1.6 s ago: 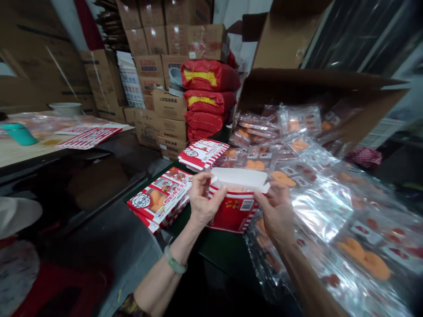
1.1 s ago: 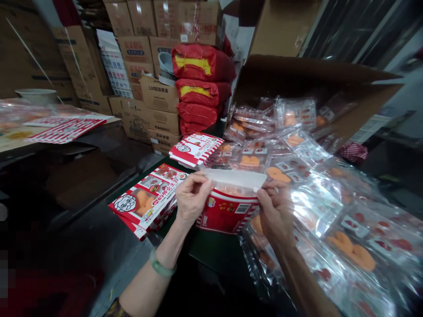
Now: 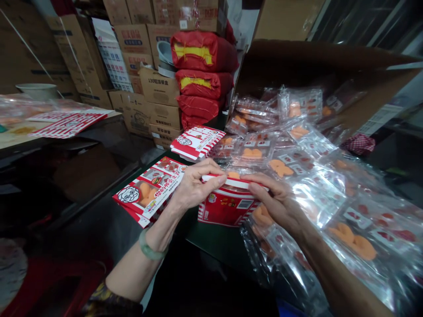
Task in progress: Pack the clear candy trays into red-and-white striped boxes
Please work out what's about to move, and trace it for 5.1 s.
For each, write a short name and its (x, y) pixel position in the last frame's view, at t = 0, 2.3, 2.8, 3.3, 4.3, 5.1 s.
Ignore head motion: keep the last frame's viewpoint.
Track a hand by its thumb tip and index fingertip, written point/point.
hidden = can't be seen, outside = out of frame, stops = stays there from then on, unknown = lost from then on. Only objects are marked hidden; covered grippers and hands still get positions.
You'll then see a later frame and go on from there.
red-and-white striped box: (228, 201) hidden hidden hidden (227, 192) (107, 275)
right hand: (250, 186)/(239, 182) outside unknown

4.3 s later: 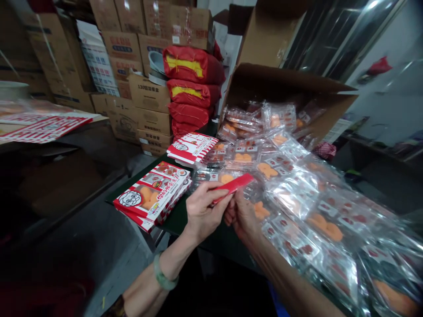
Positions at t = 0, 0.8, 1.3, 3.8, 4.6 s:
red-and-white striped box: (231, 188) (143, 257) (156, 184) stops
red-and-white striped box: (192, 147) (192, 147) (192, 147) (207, 141) (204, 133)
left hand: (227, 195)/(229, 192) (81, 177)/(82, 173) (160, 176)/(157, 166) (200, 137)/(198, 133) (190, 131)/(184, 125)
right hand: (238, 190)/(232, 211) (166, 211)/(158, 202) (199, 197)/(199, 199) (223, 129)/(229, 122) (227, 118)/(230, 117)

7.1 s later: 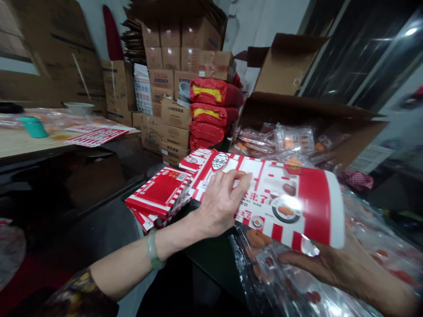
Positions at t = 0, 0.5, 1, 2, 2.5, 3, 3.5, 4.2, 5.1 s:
red-and-white striped box: (278, 201) (258, 208) (224, 202) (222, 201) (227, 198) (229, 204) (220, 205) (216, 213) (214, 215)
left hand: (239, 203)/(252, 177) (259, 246)/(251, 213) (227, 222)/(225, 201) (214, 207)/(211, 201) (215, 209)/(212, 202) (219, 207)/(214, 198) (206, 185)/(209, 177) (202, 185)/(203, 185) (211, 189)/(209, 190)

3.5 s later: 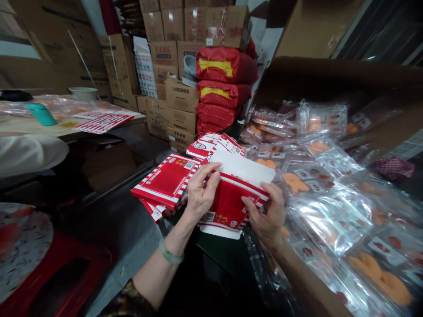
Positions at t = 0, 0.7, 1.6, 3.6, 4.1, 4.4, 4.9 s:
red-and-white striped box: (233, 198) (229, 207) (227, 211) hidden hidden hidden (236, 207)
left hand: (216, 175)/(219, 165) (211, 174)/(213, 175) (222, 180)/(220, 181) unknown
right hand: (247, 197)/(263, 183) (265, 193)/(251, 190) (258, 199)/(246, 194) unknown

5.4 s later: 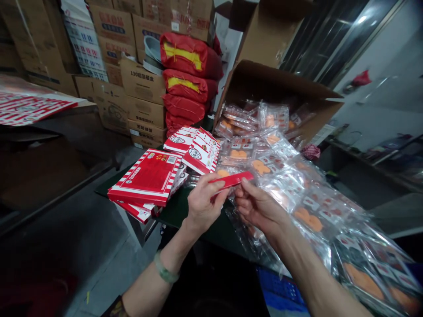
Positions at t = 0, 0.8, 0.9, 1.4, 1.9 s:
red-and-white striped box: (228, 182) (205, 178) (202, 174) (242, 220) (213, 197)
left hand: (226, 189)/(226, 186) (193, 172)/(186, 170) (180, 169)/(171, 169) (239, 200)/(235, 188) (202, 176)/(195, 186)
right hand: (240, 180)/(242, 190) (211, 193)/(216, 204) (217, 194)/(221, 199) (257, 210)/(259, 211) (255, 157)/(242, 154)

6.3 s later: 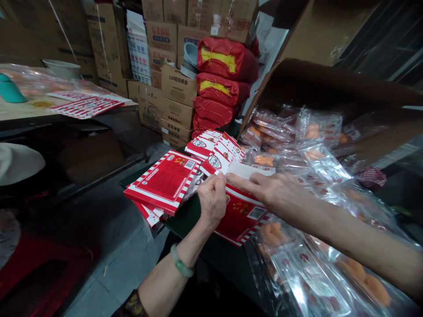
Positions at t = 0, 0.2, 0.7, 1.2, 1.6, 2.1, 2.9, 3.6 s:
red-and-white striped box: (241, 210) (238, 212) (242, 211) (249, 211) (248, 215) (256, 220) (255, 219) (257, 224)
clear candy tray: (243, 188) (244, 189) (247, 194) (252, 191) (256, 197) (264, 204) (263, 198) hidden
left hand: (219, 174)/(219, 192) (219, 177)/(218, 196) (223, 178)/(216, 195) (225, 174)/(221, 174) (234, 183)/(231, 181) (238, 188)/(238, 191) (238, 186)/(235, 181) (248, 194)/(252, 186)
right hand: (258, 188)/(230, 177) (247, 190)/(235, 190) (272, 216)/(269, 218) (272, 209)/(261, 195) (286, 220)/(295, 196) (289, 216)/(282, 213) (291, 211)/(283, 203) (278, 213)/(282, 207)

